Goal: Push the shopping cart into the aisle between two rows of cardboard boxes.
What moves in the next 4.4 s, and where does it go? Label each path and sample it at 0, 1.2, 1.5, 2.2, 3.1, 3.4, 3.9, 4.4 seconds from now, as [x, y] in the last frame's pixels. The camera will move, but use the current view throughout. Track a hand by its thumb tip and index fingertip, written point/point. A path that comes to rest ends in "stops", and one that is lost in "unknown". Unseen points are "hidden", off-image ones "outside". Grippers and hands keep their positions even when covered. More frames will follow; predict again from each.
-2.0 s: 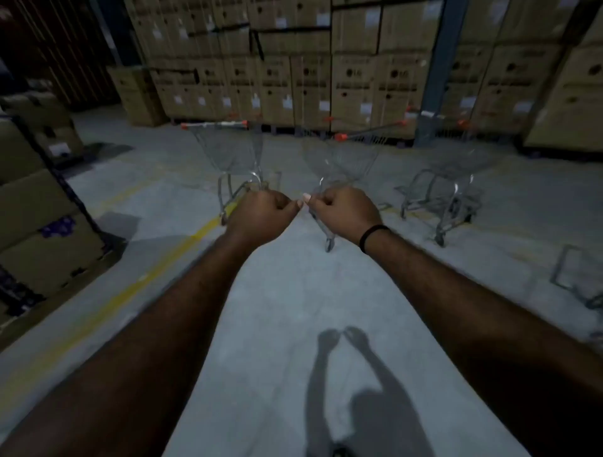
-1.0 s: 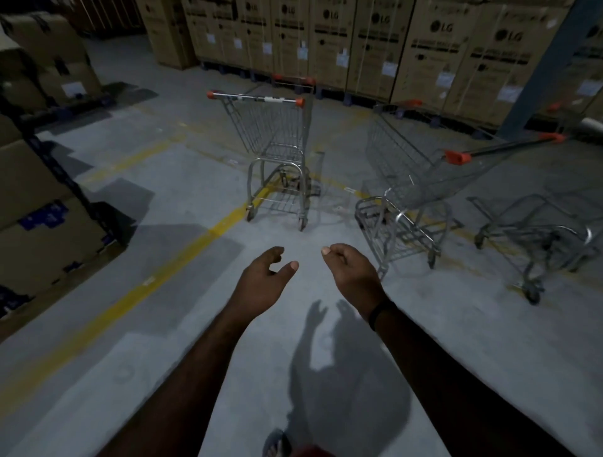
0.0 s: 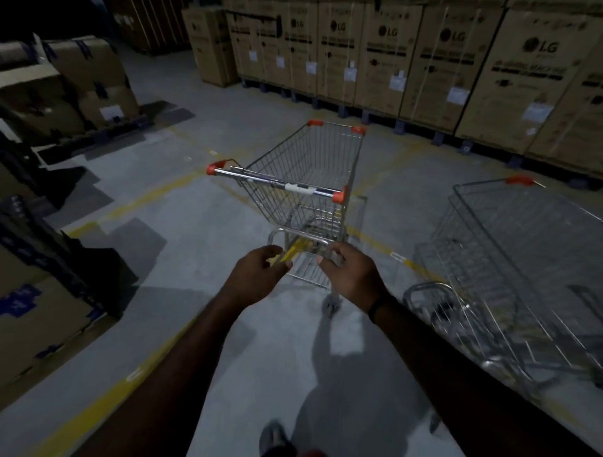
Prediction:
metal shopping cart with red corners: [306, 193] [305, 194] [295, 192] [253, 195] [178, 241] [140, 264] [71, 318] outside
left hand: [291, 260]/[281, 250] [277, 178]/[265, 184] [287, 182]/[272, 187] [275, 178]/[258, 194] [226, 222]/[207, 246] [193, 248]/[176, 280] [126, 285]/[108, 322] [33, 340]/[18, 385]
right hand: [318, 257]/[326, 248] [282, 178]/[296, 186] [291, 180]/[295, 182] [278, 178]/[286, 182] [229, 213]/[233, 216] [194, 239]/[203, 237] [126, 273]/[140, 271] [31, 324]/[56, 308]

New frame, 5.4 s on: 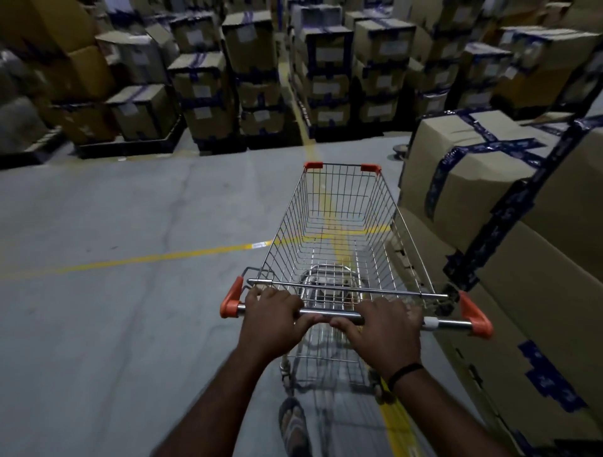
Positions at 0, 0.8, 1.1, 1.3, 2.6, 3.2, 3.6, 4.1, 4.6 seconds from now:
metal shopping cart with red corners: [339, 250] [294, 140] [293, 118] [296, 104] [280, 60] [288, 50] [288, 49] [286, 44] [276, 48]
left hand: [320, 311]/[296, 315] [295, 187]/[283, 196] [292, 155]/[281, 167] [292, 138]/[281, 151] [282, 87]/[277, 92] [291, 73]/[285, 79] [291, 70]/[286, 76] [287, 65]/[285, 71] [251, 72]/[252, 74]
right hand: [332, 317]/[363, 321] [304, 188]/[325, 196] [299, 157]/[316, 166] [298, 145]/[315, 150] [288, 82]/[298, 89] [296, 70]/[305, 75] [296, 71]/[303, 75] [288, 64]/[290, 69] [249, 66]/[252, 70]

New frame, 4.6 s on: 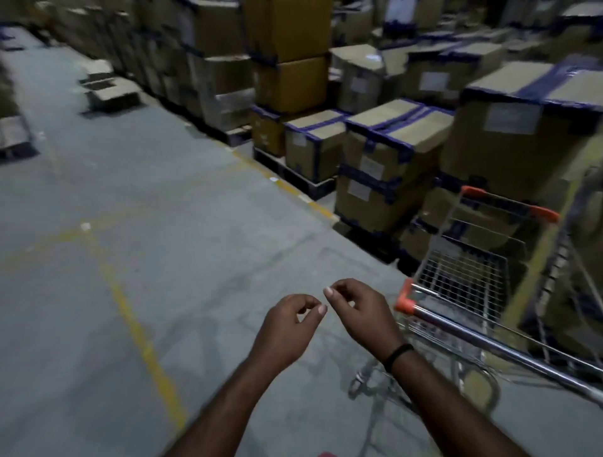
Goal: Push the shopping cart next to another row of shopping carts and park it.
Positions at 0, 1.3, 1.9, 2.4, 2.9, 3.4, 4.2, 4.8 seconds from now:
left hand: [321, 306]/[322, 310] outside outside outside outside outside outside outside
right hand: [326, 289]/[329, 299] outside outside outside outside outside outside outside

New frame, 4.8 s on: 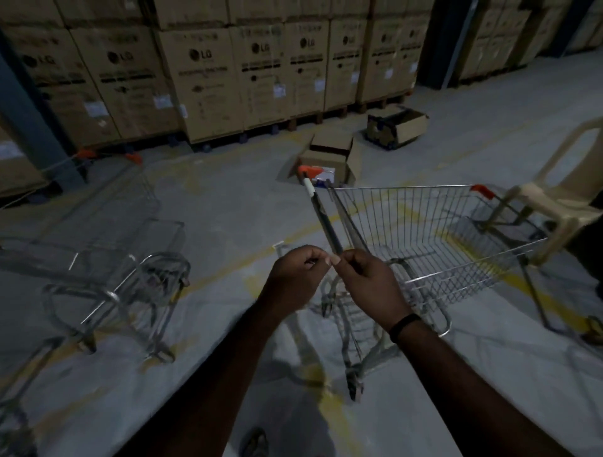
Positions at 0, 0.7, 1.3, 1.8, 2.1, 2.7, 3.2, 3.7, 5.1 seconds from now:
metal shopping cart missing one red corner: [415, 250] [367, 208] [382, 196] [377, 196] [378, 201] [395, 231] [417, 275] [482, 379] hidden
left hand: [326, 258]/[330, 264] [322, 208]/[323, 208] [329, 211]/[325, 216] [327, 211]/[326, 216] [331, 214]/[327, 214] [349, 233]/[346, 233] [364, 267]/[366, 263] [403, 327]/[411, 325] outside
right hand: [334, 255]/[336, 272] [320, 206]/[322, 224] [324, 216]/[330, 228] [323, 211]/[328, 231] [323, 210]/[330, 230] [340, 228]/[344, 250] [357, 257]/[352, 283] [397, 315]/[385, 344] outside

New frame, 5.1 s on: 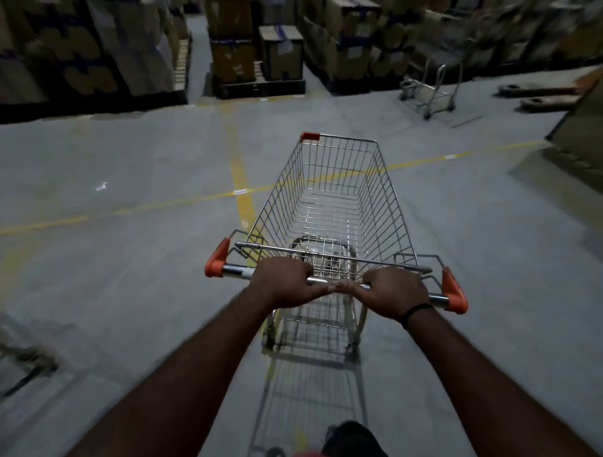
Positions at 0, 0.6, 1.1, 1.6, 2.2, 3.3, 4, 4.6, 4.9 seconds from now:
metal shopping cart missing one red corner: [328, 217] [380, 136] [413, 94] [419, 69] [439, 49] [455, 17] [462, 6] outside outside
left hand: [334, 286]/[297, 283] [372, 191]/[341, 193] [397, 143]/[369, 151] [412, 110]/[391, 118] [433, 82]/[417, 91] [454, 47]/[439, 56] [463, 30]/[447, 43] [466, 21]/[450, 31] [462, 17]/[448, 27]
right hand: [338, 284]/[372, 294] [373, 186]/[391, 202] [397, 142]/[415, 159] [414, 109]/[429, 126] [435, 79]/[448, 96] [456, 44]/[468, 54] [464, 30]/[471, 38] [465, 21]/[471, 29] [462, 16]/[466, 26]

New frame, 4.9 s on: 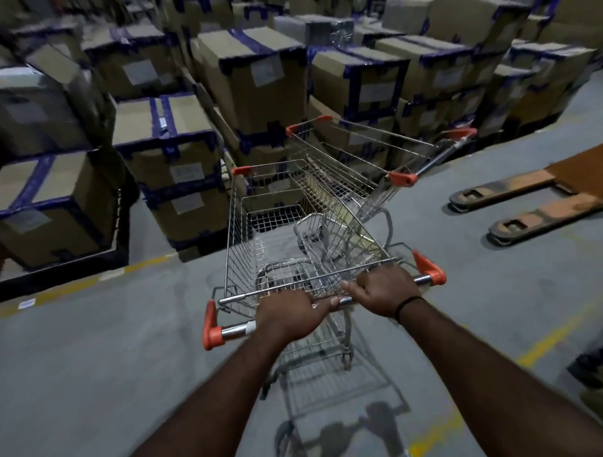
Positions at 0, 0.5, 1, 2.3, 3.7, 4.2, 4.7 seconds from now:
metal shopping cart missing one red corner: [292, 243] [279, 183] [291, 165] [289, 175] hidden hidden hidden
left hand: [341, 300]/[304, 314] [322, 229]/[292, 250] [318, 204]/[293, 225] [167, 282]/[179, 288] unknown
right hand: [342, 282]/[368, 287] [328, 218]/[347, 232] [321, 194]/[336, 210] [173, 254]/[189, 275] unknown

